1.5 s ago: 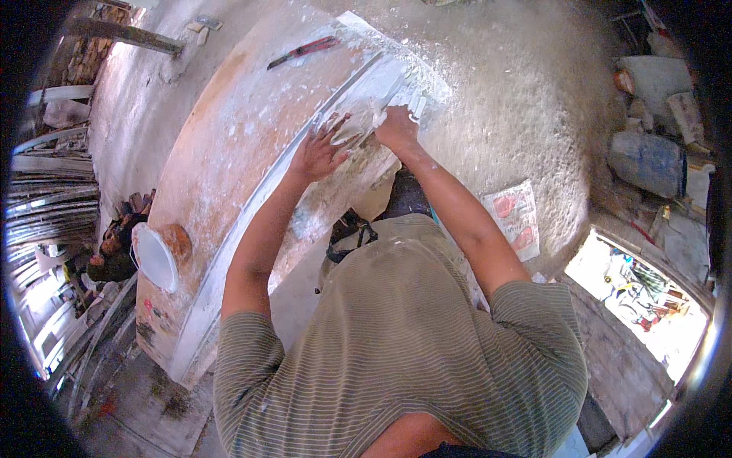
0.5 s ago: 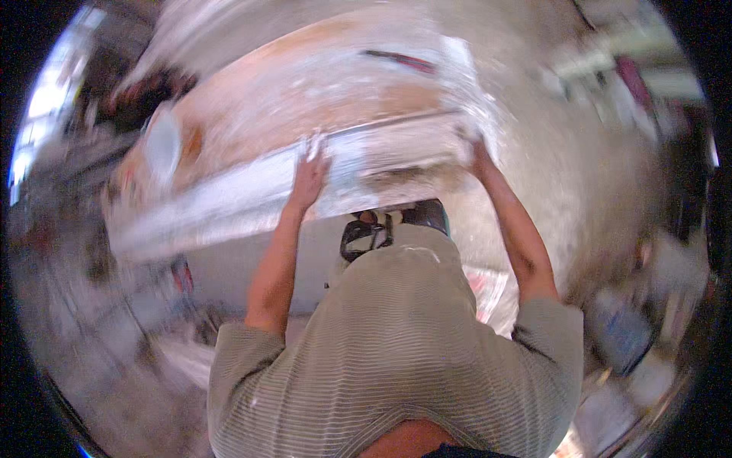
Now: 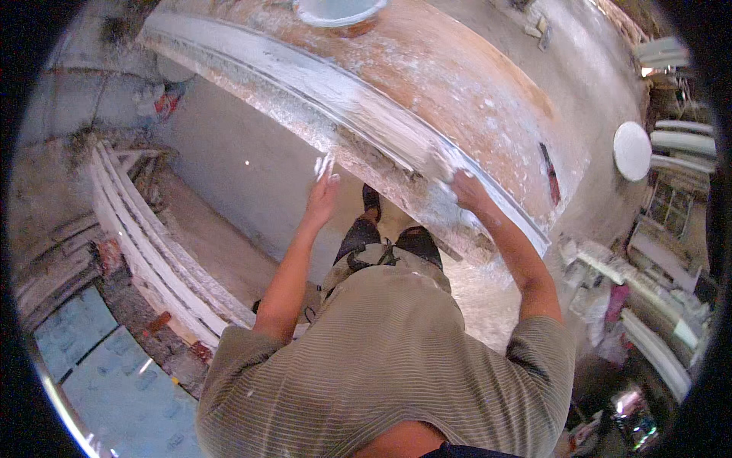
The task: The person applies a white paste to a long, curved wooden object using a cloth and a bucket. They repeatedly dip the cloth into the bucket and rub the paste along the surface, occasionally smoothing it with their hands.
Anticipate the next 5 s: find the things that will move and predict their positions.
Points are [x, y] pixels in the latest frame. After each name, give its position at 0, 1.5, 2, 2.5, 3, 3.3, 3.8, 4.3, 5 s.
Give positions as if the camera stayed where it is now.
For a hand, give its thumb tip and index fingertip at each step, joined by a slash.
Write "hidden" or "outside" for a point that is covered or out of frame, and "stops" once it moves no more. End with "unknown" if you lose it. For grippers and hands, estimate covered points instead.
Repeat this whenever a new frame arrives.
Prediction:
left hand: [335, 181]/[331, 166] [317, 255]/[314, 246] [261, 257]/[262, 251] [211, 216]/[216, 215] [191, 98]/[195, 97] [216, 57]/[223, 47] [217, 61]/[229, 61] [245, 70]/[260, 68] [246, 53]/[263, 44]
right hand: [459, 196]/[451, 184] [519, 262]/[521, 251] [423, 156]/[420, 145] [316, 83]/[307, 75] [280, 86]/[280, 82] [321, 103]/[344, 93] [250, 70]/[271, 64] [264, 85]/[281, 81] [301, 146]/[307, 140]

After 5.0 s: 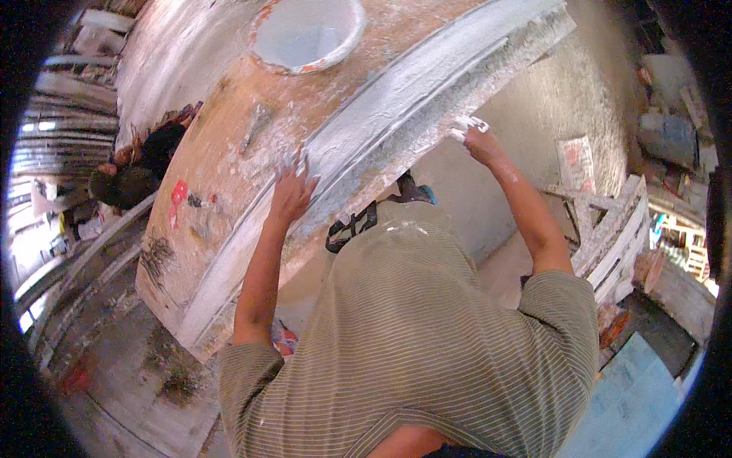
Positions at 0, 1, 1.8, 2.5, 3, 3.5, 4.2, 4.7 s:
left hand: [315, 177]/[309, 157] [271, 205]/[258, 193] [270, 229]/[257, 219] [249, 289]/[238, 282] [266, 315]/[258, 312] [260, 339]/[254, 336] [259, 383]/[260, 379] [225, 371]/[225, 368]
right hand: [458, 136]/[452, 128] [293, 169]/[292, 162] [364, 170]/[354, 152] [360, 170]/[346, 155] [312, 217]/[293, 207] [270, 247]/[252, 245] [217, 314]/[214, 315] [205, 331]/[203, 330]

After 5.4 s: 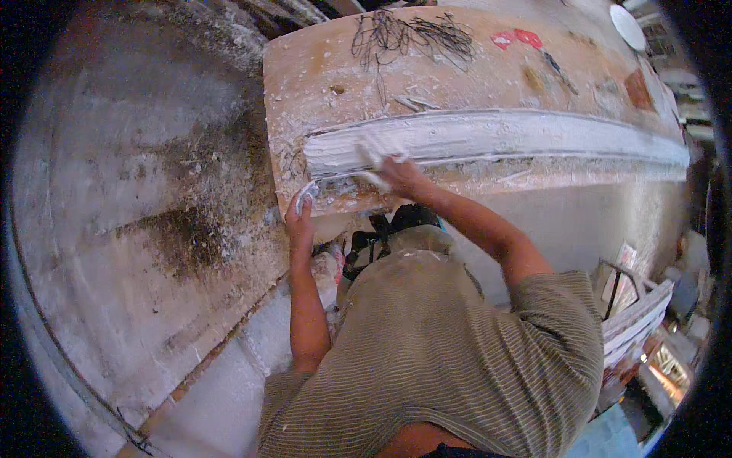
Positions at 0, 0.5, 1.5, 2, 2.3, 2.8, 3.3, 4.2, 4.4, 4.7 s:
left hand: [308, 197]/[304, 190] [305, 195]/[300, 186] [329, 183]/[322, 174] [346, 169]/[336, 159] [353, 168]/[344, 156] [357, 169]/[349, 160] [370, 166]/[358, 158] [421, 135]/[408, 124] [416, 141]/[406, 130] [407, 149]/[400, 140]
right hand: [373, 185]/[371, 156] [456, 161]/[464, 145] [491, 152]/[492, 141] [472, 150]/[477, 140] [450, 168]/[453, 151] [435, 175]/[443, 149] [522, 146]/[529, 138] [490, 158]/[496, 140] [512, 164]/[515, 146] [539, 146]/[546, 136]

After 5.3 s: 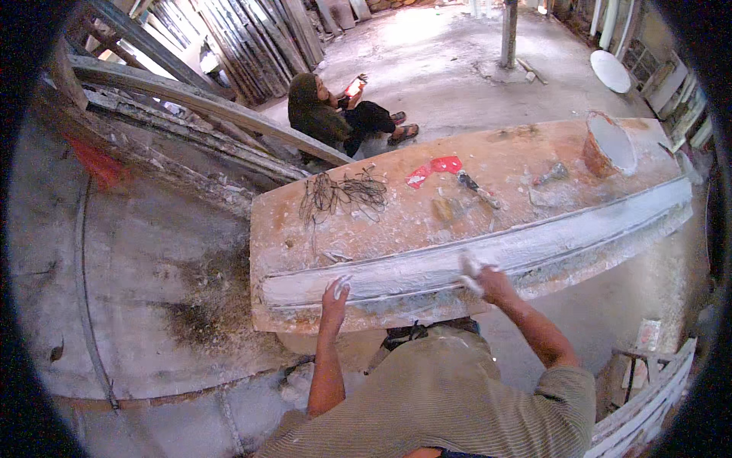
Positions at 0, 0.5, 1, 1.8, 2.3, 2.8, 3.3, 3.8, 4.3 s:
orange bucket coated with white paste: [607, 145] [607, 145] [607, 145] [607, 145] [610, 150] [638, 155] [643, 158] [641, 159] [661, 175]
left hand: [345, 287]/[341, 279] [354, 293]/[351, 284] [428, 253]/[429, 244] [589, 168]/[579, 161] [587, 134]/[577, 133] [625, 155]/[614, 148] [632, 159]/[622, 151] [631, 161]/[623, 154] [647, 184]/[638, 180]
right hand: [466, 282]/[468, 260] [453, 289]/[457, 275] [569, 325]/[585, 318] [632, 357]/[641, 356] [673, 254]/[678, 247] [610, 158]/[604, 156] [612, 182]/[604, 176] [608, 181]/[602, 173] [648, 165]/[640, 161]

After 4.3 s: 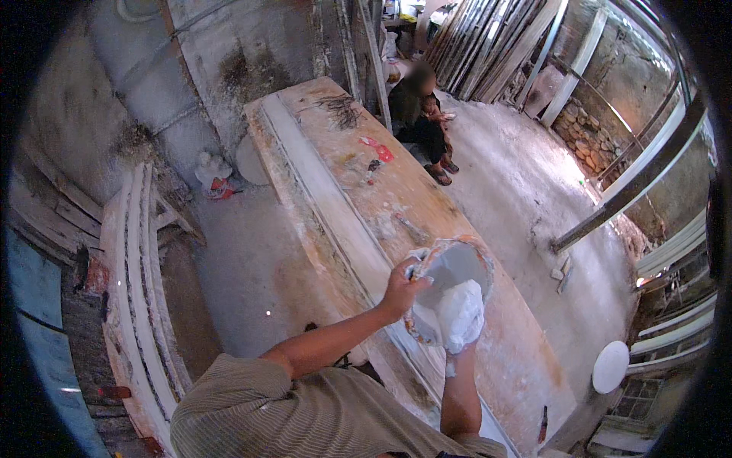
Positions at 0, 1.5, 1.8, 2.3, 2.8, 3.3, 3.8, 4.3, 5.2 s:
orange bucket coated with white paste: [448, 292] [192, 149] [211, 126] [241, 81] [256, 60] [262, 66] [247, 88] [247, 80] [263, 51]
left hand: [429, 280]/[427, 265] [177, 148]/[174, 151] [192, 127]/[190, 129] [233, 89]/[231, 88] [256, 72]/[257, 68] [258, 80]/[259, 76] [228, 92]/[232, 90] [230, 86]/[235, 84] [263, 68]/[262, 66]
right hand: [469, 303]/[465, 289] [288, 111]/[291, 113] [275, 106]/[280, 105] [266, 97]/[269, 94] [278, 103]/[279, 101] [263, 77]/[263, 77] [301, 129]/[309, 130] [290, 122]/[296, 120] [287, 91]/[292, 95]

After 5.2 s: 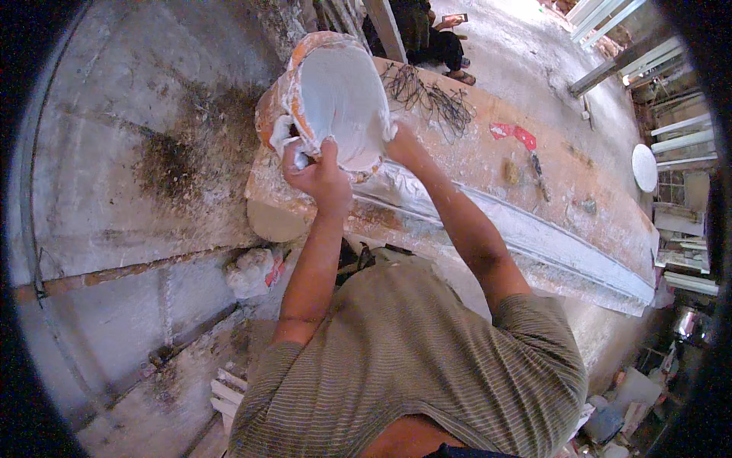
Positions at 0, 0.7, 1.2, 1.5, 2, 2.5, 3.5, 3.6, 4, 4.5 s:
orange bucket coated with white paste: [325, 106] [342, 125] [330, 124] [340, 127] [344, 138] [364, 140] [339, 231] [336, 248] [425, 298] [493, 340]
left hand: [326, 140]/[308, 137] [300, 176]/[287, 147] [288, 190]/[257, 161] [300, 194]/[264, 165] [310, 189]/[273, 172] [337, 194]/[318, 184] [319, 286]/[296, 275] [315, 297]/[289, 287] [411, 347]/[388, 338] [490, 379]/[464, 377]
right hand: [372, 136]/[375, 132] [313, 164]/[301, 152] [311, 140]/[306, 130] [319, 166]/[311, 157] [355, 156]/[346, 150] [368, 149]/[353, 134] [472, 186]/[462, 183] [508, 201]/[502, 196] [591, 244]/[595, 242] [602, 248]/[605, 246]

